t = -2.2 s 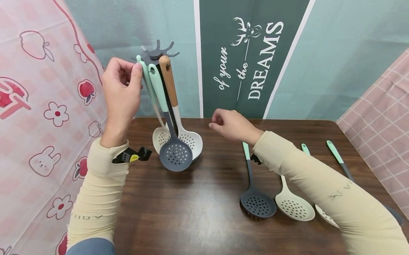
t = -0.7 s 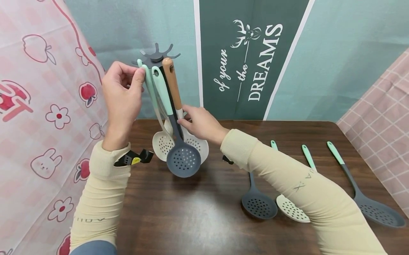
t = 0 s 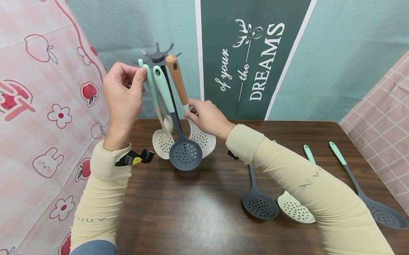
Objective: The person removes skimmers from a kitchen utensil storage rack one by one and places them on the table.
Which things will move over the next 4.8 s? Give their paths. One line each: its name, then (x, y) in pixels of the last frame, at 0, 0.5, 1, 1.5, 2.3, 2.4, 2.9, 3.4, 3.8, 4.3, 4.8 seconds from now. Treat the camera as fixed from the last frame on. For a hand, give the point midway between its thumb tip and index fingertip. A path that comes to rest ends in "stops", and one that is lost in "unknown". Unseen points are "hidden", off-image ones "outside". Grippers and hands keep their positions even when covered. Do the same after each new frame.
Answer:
white skimmer with wooden handle: (189, 118) (196, 113) (206, 105) (215, 100) (224, 98) (224, 100) (225, 115) (225, 131) (224, 142) (223, 155) (221, 164)
right hand: (190, 115) (197, 110) (207, 102) (215, 96) (225, 93) (226, 94) (227, 105) (227, 120) (226, 134) (225, 146) (223, 155)

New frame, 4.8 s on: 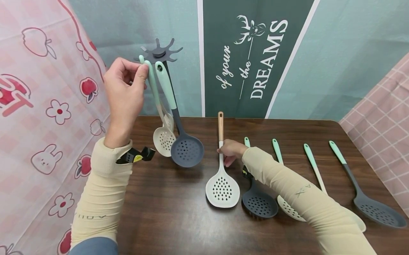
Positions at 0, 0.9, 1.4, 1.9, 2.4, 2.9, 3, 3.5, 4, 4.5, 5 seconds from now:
right hand: (224, 154) (224, 160) (224, 161) (226, 161) (226, 162) (228, 159) (228, 159) (225, 154) (223, 143) (202, 127) (188, 125)

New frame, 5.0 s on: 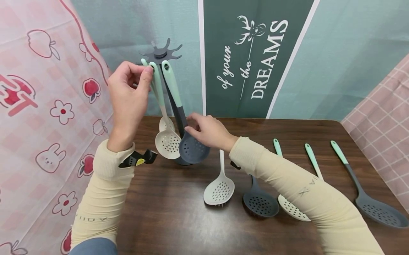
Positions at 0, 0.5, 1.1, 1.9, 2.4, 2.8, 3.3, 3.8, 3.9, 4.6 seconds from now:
round gray skimmer with mint handle: (184, 120) (185, 120) (186, 120) (188, 118) (191, 116) (195, 114) (201, 118) (202, 129) (202, 132) (203, 145)
right hand: (189, 125) (190, 129) (192, 126) (194, 124) (196, 123) (200, 121) (204, 123) (205, 132) (206, 135) (207, 147)

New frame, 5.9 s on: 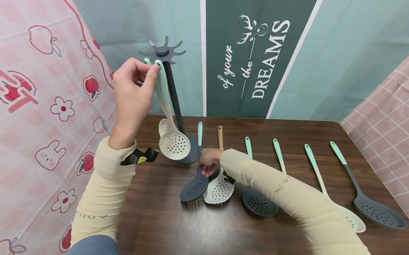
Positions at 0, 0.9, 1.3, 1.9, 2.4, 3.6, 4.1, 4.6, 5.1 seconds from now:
round gray skimmer with mint handle: (199, 165) (197, 171) (199, 171) (198, 171) (198, 171) (195, 172) stops
right hand: (203, 168) (202, 173) (203, 175) (203, 177) (204, 176) (198, 171) (198, 172) (203, 154) (202, 126)

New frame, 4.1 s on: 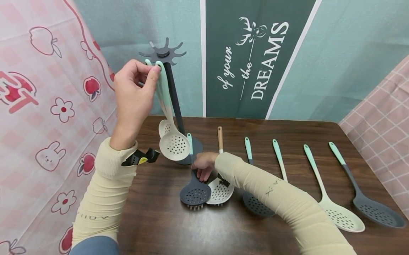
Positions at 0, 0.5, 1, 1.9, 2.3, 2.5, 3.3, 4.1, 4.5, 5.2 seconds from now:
round cream skimmer with mint handle: (169, 116) (169, 116) (169, 116) (169, 116) (169, 116) (169, 116) (169, 116) (162, 111) stops
left hand: (158, 67) (159, 67) (160, 67) (160, 66) (160, 66) (159, 65) (156, 68) (160, 98) (161, 102) (163, 106)
right hand: (198, 173) (203, 155) (202, 126) (185, 46) (182, 41) (181, 43) (184, 50) (184, 53) (184, 54) (184, 57)

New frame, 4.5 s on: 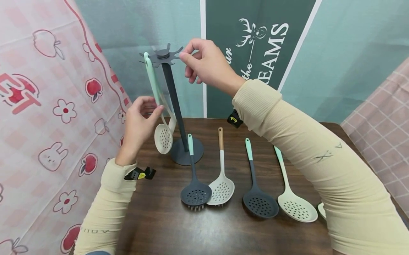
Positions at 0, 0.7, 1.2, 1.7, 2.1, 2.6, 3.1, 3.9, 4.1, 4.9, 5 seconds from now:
round cream skimmer with mint handle: (160, 111) (161, 111) (158, 110) (157, 110) (157, 110) (154, 110) (148, 110) (138, 118) (137, 120) (133, 142) (132, 144)
left hand: (161, 103) (164, 107) (163, 108) (162, 106) (161, 105) (158, 105) (153, 105) (141, 112) (140, 114) (136, 134) (135, 136)

